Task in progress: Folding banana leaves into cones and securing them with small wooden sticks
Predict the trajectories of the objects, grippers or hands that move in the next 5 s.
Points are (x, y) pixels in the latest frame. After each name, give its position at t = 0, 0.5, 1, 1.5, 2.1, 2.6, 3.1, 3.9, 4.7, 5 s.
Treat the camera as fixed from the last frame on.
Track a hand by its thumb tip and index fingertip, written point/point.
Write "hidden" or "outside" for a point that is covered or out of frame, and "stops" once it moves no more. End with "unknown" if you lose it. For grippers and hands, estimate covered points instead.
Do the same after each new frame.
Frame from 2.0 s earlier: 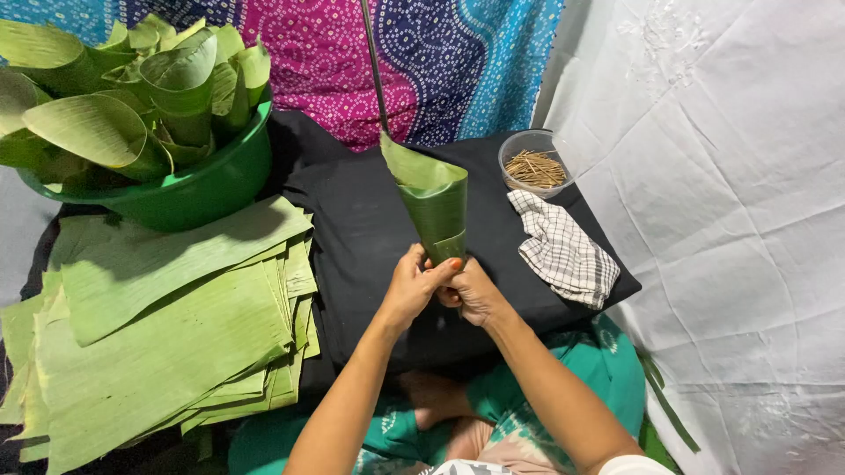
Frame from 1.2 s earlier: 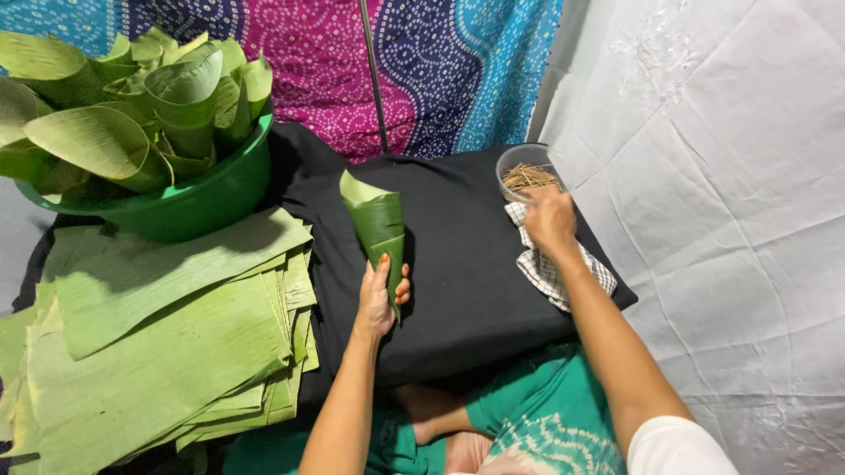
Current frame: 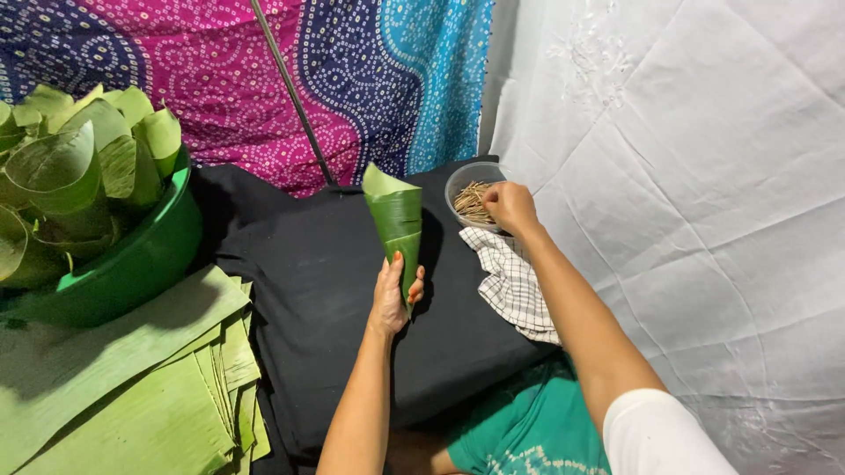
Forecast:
rolled banana leaf cone: (397, 227) (401, 222) (398, 222) (399, 224) (399, 223) (398, 223) (415, 212) (419, 206) stops
left hand: (398, 251)/(403, 242) (400, 251)/(402, 236) (398, 250)/(400, 237) (398, 252)/(401, 238) (399, 251)/(403, 237) (398, 251)/(401, 237) (411, 240)/(417, 237) (416, 236)/(415, 224) (419, 238)/(423, 227) (409, 234)/(428, 235)
right hand: (488, 206)/(483, 206) (480, 202)/(482, 201) (490, 201)/(485, 195) (485, 197)/(470, 197) (489, 213)/(483, 204) (484, 214)/(492, 209) (436, 234)/(432, 226) (431, 242)/(431, 238) (429, 242)/(428, 243) (428, 241)/(429, 234)

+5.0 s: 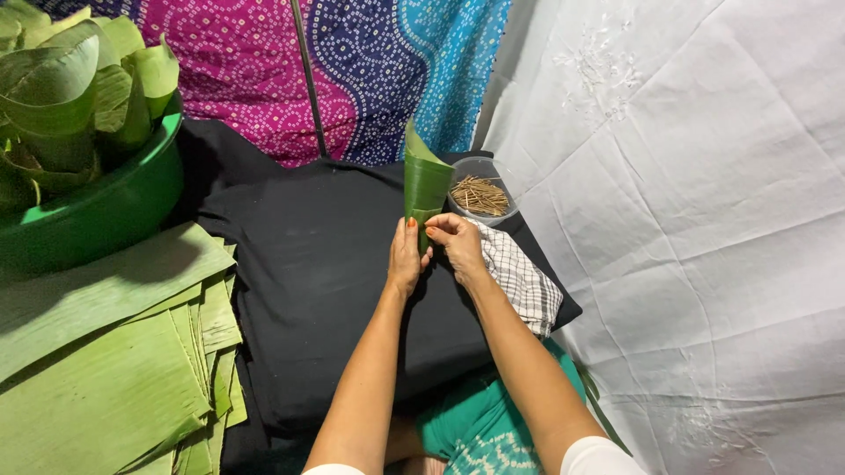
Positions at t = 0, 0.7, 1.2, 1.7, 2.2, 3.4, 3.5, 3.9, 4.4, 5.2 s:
rolled banana leaf cone: (425, 187) (433, 189) (432, 190) (434, 189) (423, 199) (383, 232) (383, 239) (380, 246) (356, 252) (382, 275)
left hand: (409, 218)/(425, 222) (419, 217)/(431, 223) (419, 218)/(432, 224) (424, 218)/(429, 223) (405, 237)/(410, 248) (317, 293)/(323, 253) (306, 298)/(317, 253) (330, 325)/(339, 284) (325, 319)/(330, 283) (324, 347)/(331, 295)
right hand: (426, 228)/(427, 222) (428, 225)/(430, 220) (427, 226)/(429, 223) (440, 218)/(443, 209) (463, 184)/(436, 180) (486, 196)/(421, 190) (455, 198)/(423, 190) (419, 223)/(416, 191) (403, 229)/(389, 196) (412, 232)/(390, 210)

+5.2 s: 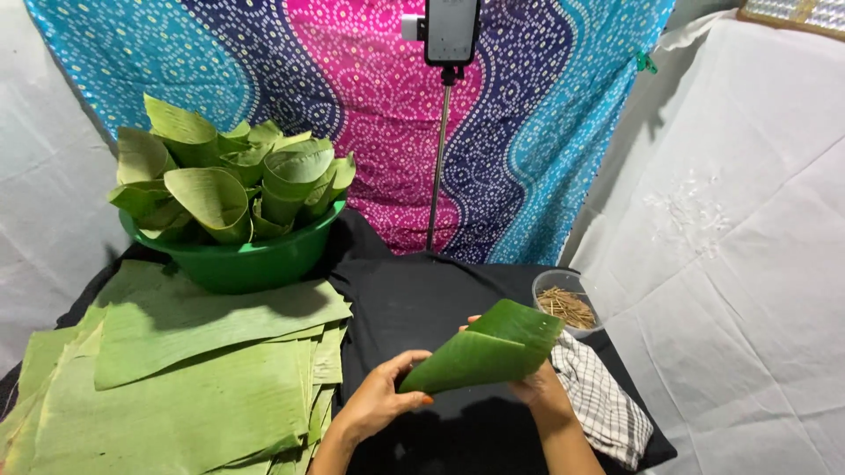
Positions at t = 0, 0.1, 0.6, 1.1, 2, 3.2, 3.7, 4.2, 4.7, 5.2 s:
rolled banana leaf cone: (483, 352) (489, 350) (475, 338) (466, 347) (431, 335) (259, 159) (213, 186) (216, 210) stops
left hand: (425, 405)/(436, 361) (426, 405)/(441, 369) (404, 384)/(423, 343) (404, 384)/(414, 339) (340, 330)/(335, 315) (202, 141)/(229, 152) (186, 182)/(178, 165) (187, 214)/(154, 197) (199, 344)/(186, 324) (232, 338)/(222, 320)
right hand: (516, 320)/(495, 299) (520, 321)/(496, 301) (551, 311)/(494, 299) (496, 346)/(502, 306) (473, 338)/(466, 320) (290, 167)/(290, 149) (260, 192)/(274, 172) (282, 294)/(275, 269) (277, 403)/(266, 370) (264, 466)/(254, 426)

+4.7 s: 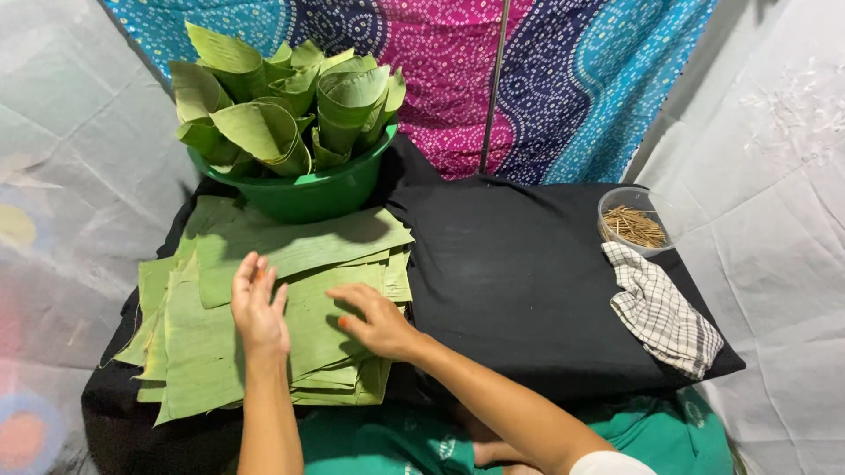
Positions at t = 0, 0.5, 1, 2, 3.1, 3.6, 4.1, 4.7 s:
flat rectangular banana leaf: (298, 323) (298, 323) (298, 323) (275, 330) (279, 328) (287, 327) (350, 298) (417, 275)
left hand: (263, 271)/(249, 253) (292, 265)/(280, 250) (326, 356)/(311, 319) (335, 372)/(318, 331) (227, 372)/(174, 367) (213, 389)/(201, 387) (248, 371)/(240, 354) (291, 333)/(289, 309)
right hand: (340, 322)/(326, 293) (335, 375)/(323, 342) (344, 351)/(352, 347) (354, 279)/(368, 266) (378, 294)/(374, 293) (389, 319)/(387, 313) (436, 291)/(431, 281) (485, 270)/(480, 260)

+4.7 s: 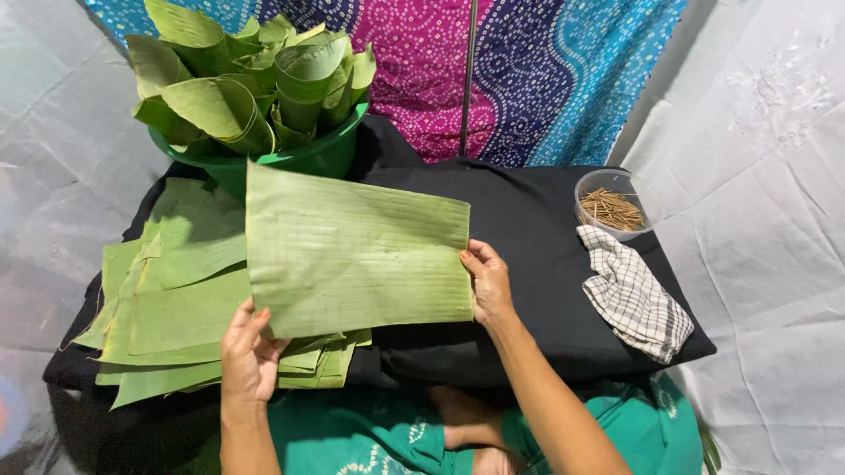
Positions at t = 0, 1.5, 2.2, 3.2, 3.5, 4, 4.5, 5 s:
flat rectangular banana leaf: (357, 256) (471, 286) (472, 279) (492, 223) (516, 181) (477, 254) stops
white checkered cloth: (634, 297) (485, 236) (546, 274) (626, 307) (630, 307) (491, 286) (486, 281) (487, 275)
left hand: (264, 316)/(264, 293) (422, 278)/(421, 263) (434, 287)/(428, 263) (438, 178)/(434, 177) (503, 236)/(520, 227) (465, 337)/(479, 335) (463, 344)/(477, 335) (461, 343)/(473, 337)
right hand: (464, 255)/(460, 244) (492, 259)/(482, 238) (494, 268)/(497, 244) (595, 287)/(580, 268) (596, 287)/(582, 269) (457, 298)/(439, 288) (452, 305)/(432, 291) (450, 297)/(434, 278)

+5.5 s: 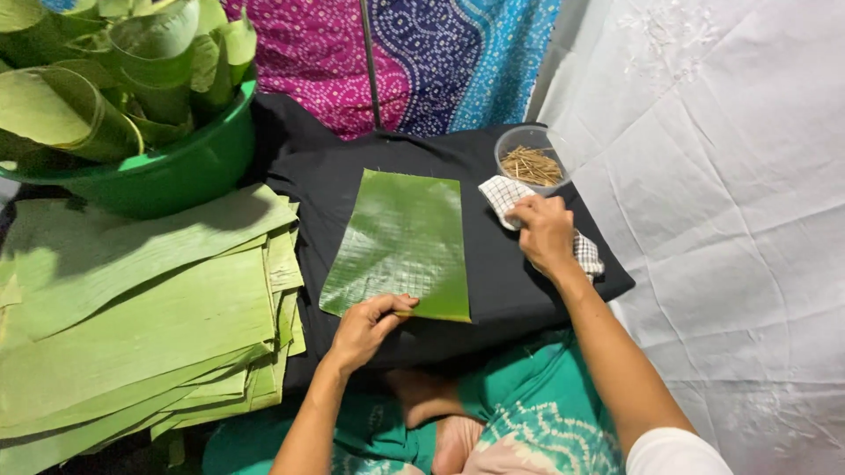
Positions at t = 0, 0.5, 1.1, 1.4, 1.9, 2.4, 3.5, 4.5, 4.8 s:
flat rectangular banana leaf: (401, 247) (429, 248) (427, 267) (430, 268) (442, 263) (413, 270) (409, 274) (447, 245) (441, 254)
white checkered cloth: (539, 227) (561, 256) (546, 233) (550, 236) (396, 277) (537, 270) (516, 239) (606, 306) (606, 306)
left hand: (405, 319)/(412, 315) (379, 294)/(377, 270) (361, 284)/(341, 264) (342, 284)/(340, 271) (335, 280)/(340, 271) (333, 279)/(333, 268) (333, 285)/(324, 270) (340, 250)/(336, 248) (340, 277)/(358, 260)
right hand: (526, 226)/(509, 221) (454, 289)/(440, 274) (534, 262)/(541, 229) (572, 222)/(551, 214) (341, 305)/(333, 276) (508, 227)/(500, 212) (496, 257)/(471, 243) (514, 211)/(519, 193) (510, 238)/(501, 230)

